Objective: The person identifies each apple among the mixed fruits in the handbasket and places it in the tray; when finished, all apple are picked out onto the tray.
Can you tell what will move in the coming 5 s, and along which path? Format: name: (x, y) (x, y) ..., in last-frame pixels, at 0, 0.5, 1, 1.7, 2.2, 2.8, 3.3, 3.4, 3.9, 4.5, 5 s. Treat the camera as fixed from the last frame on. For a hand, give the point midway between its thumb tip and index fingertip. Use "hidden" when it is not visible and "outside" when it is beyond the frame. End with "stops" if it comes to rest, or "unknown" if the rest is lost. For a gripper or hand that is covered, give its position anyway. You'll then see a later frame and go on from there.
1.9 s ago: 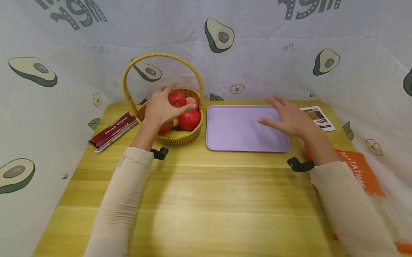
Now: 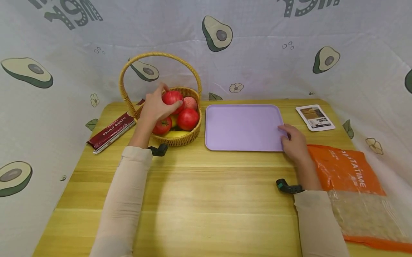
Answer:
red apple: (173, 101) (173, 102) (176, 103) (190, 108) (212, 109) (225, 108) stops
left hand: (181, 96) (182, 99) (186, 102) (201, 107) (223, 107) (234, 105) (232, 106) (232, 106) (235, 108) (231, 113) (194, 115)

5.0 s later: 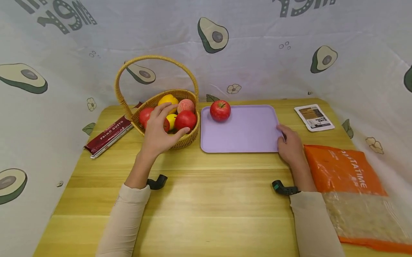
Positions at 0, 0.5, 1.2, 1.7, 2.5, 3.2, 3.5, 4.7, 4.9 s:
red apple: (161, 125) (158, 125) (157, 125) (159, 126) (159, 124) (161, 121) (170, 121) (242, 113) (248, 111)
left hand: (191, 118) (174, 122) (173, 125) (173, 124) (173, 123) (174, 118) (183, 117) (251, 109) (257, 107)

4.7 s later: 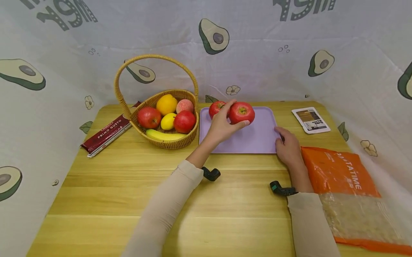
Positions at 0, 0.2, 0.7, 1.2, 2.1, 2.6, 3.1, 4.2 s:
left hand: (250, 110) (256, 109) (256, 107) (258, 109) (231, 115) (195, 113) (173, 113) (164, 119)

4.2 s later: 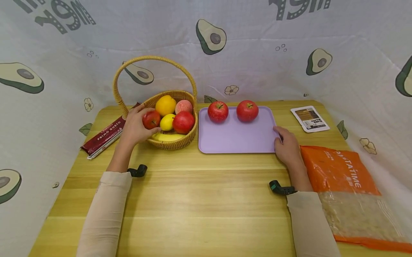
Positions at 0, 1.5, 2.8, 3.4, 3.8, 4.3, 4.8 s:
red apple: (151, 119) (151, 117) (150, 115) (164, 116) (176, 116) (187, 117) (203, 121)
left hand: (163, 120) (161, 116) (159, 109) (174, 111) (185, 111) (197, 112) (213, 118)

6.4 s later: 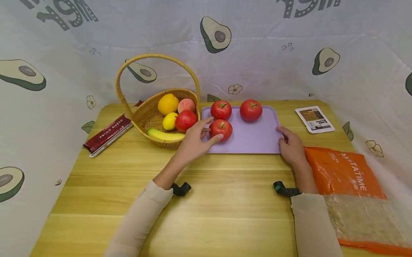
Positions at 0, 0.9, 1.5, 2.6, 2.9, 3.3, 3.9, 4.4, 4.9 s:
red apple: (186, 121) (186, 121) (186, 121) (186, 121) (186, 120) (185, 120) (184, 116) (195, 115) (219, 116)
left hand: (225, 126) (188, 110) (188, 111) (192, 112) (192, 115) (192, 116) (193, 112) (206, 111) (230, 113)

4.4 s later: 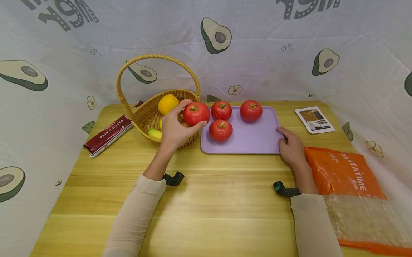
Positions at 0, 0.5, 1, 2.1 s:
red apple: (196, 115) (220, 116) (242, 123) (256, 130)
left hand: (206, 111) (230, 113) (251, 120) (266, 127)

